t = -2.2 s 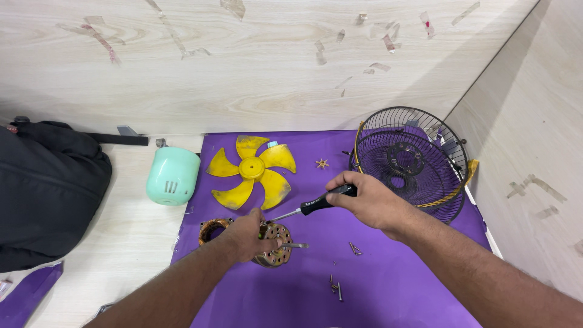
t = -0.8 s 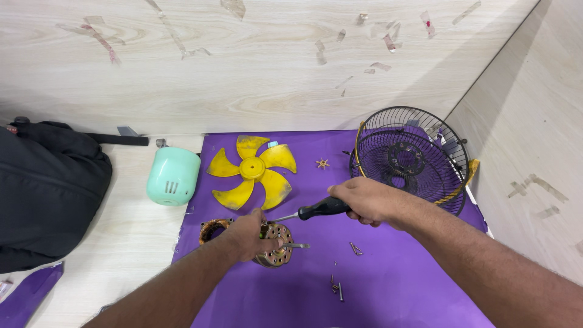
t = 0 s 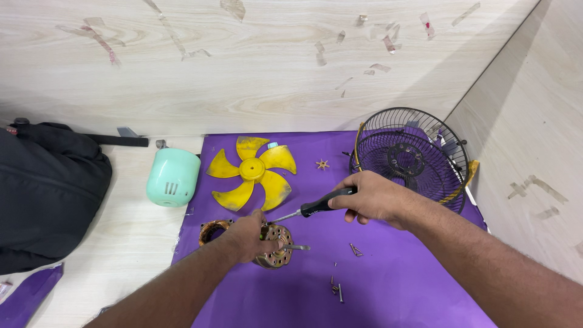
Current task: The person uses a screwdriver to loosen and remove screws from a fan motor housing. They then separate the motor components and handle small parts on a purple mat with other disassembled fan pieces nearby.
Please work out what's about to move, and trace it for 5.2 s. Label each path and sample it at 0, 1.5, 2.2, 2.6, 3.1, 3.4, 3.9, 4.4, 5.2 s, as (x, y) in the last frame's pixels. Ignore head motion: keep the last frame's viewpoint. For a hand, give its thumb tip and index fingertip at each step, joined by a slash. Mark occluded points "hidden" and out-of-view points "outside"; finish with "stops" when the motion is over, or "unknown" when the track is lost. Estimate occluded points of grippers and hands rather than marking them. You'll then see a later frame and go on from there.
right hand: (332, 204)/(333, 205) (330, 209)/(329, 198) (325, 207)/(329, 205) (329, 205)/(330, 196) (332, 194)/(340, 212) (324, 203)/(334, 203) (323, 195)/(329, 198) (328, 204)/(328, 190) (327, 192)/(329, 192)

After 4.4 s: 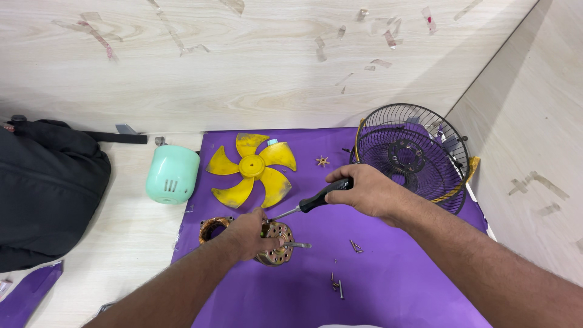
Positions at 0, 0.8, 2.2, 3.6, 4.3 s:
right hand: (328, 201)/(328, 187) (327, 189)/(329, 189) (339, 197)/(334, 174) (329, 185)/(334, 195) (332, 200)/(331, 199)

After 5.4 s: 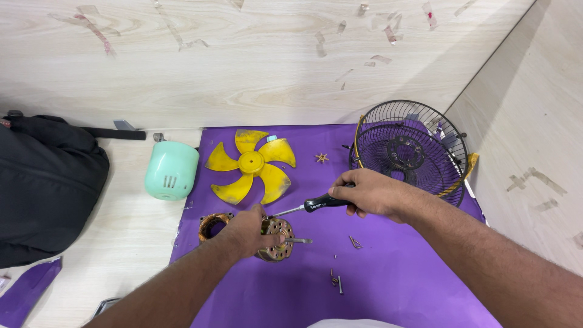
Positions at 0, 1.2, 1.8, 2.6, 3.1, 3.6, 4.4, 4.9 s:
right hand: (330, 191)/(335, 199) (334, 201)/(331, 194) (332, 193)/(332, 191) (336, 180)/(332, 189) (334, 195)/(330, 185) (332, 190)/(333, 188) stops

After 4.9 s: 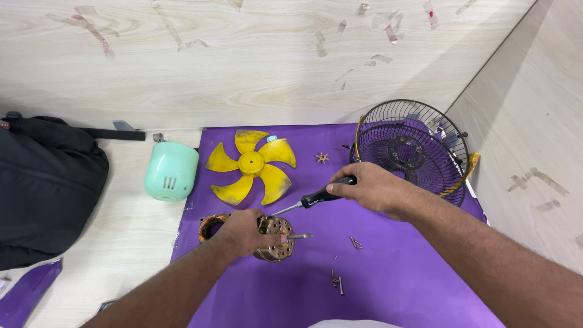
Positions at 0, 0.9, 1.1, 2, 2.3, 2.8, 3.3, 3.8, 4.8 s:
left hand: (284, 245)/(263, 225) (283, 241)/(262, 227) (284, 243)/(261, 228) (285, 244)/(261, 228) (284, 244)/(263, 229) (293, 244)/(271, 235) (292, 245)/(266, 226) stops
right hand: (332, 191)/(335, 190) (333, 172)/(331, 187) (338, 179)/(336, 190) (331, 191)/(332, 179) (326, 181)/(327, 188) (325, 177)/(334, 181) (323, 189)/(329, 183) (330, 176)/(336, 185) (330, 165)/(333, 180)

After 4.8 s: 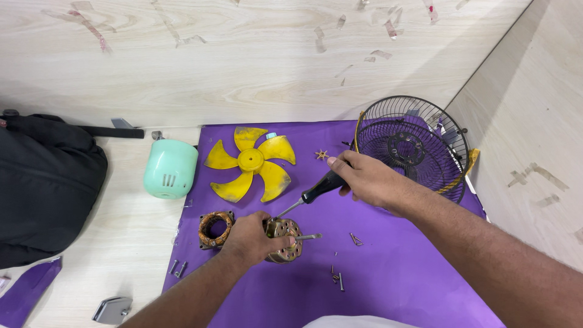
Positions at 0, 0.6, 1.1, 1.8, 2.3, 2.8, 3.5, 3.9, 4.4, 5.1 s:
black-handled screwdriver: (313, 193) (315, 195) (316, 196) (316, 197) (315, 197) (317, 198) (317, 199) (320, 200) (342, 199) (347, 206)
left hand: (292, 245)/(268, 226) (292, 246)/(270, 231) (293, 245)/(270, 229) (293, 246)/(265, 222) (293, 244)/(266, 225) (293, 246)/(269, 231) (262, 220)/(264, 224) (262, 221)/(263, 228) (278, 214)/(275, 222) (277, 216)/(274, 224)
right hand: (329, 162)/(333, 177) (333, 188)/(333, 172) (332, 179)/(332, 180) (335, 171)/(336, 173) (329, 178)/(337, 185) (333, 190)/(334, 180) (336, 195)/(335, 184) (340, 199)/(338, 188) (366, 197)/(360, 189) (372, 189)/(372, 201)

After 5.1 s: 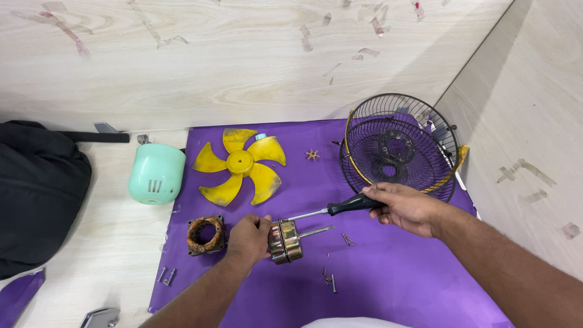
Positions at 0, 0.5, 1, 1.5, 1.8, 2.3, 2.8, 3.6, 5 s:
black-handled screwdriver: (339, 207) (340, 207) (344, 226) (345, 240) (347, 242) (344, 247) (344, 238) (348, 233) (362, 167)
metal fan motor housing with shaft: (284, 241) (284, 241) (284, 241) (286, 240) (287, 239) (286, 239) (298, 244) (299, 244) (290, 172)
left hand: (269, 218)/(266, 225) (267, 214)/(262, 226) (273, 206)/(268, 222) (275, 208)/(270, 221) (276, 211)/(273, 219) (275, 212)/(273, 220) (290, 215)/(288, 224) (301, 215)/(292, 218) (296, 179)/(275, 156)
right hand: (363, 190)/(364, 201) (364, 189)/(358, 195) (376, 213)/(365, 225) (368, 249)/(360, 251) (370, 249)/(362, 253) (361, 257)/(353, 256) (350, 260)/(350, 260) (354, 252)/(356, 255) (383, 181)/(374, 183)

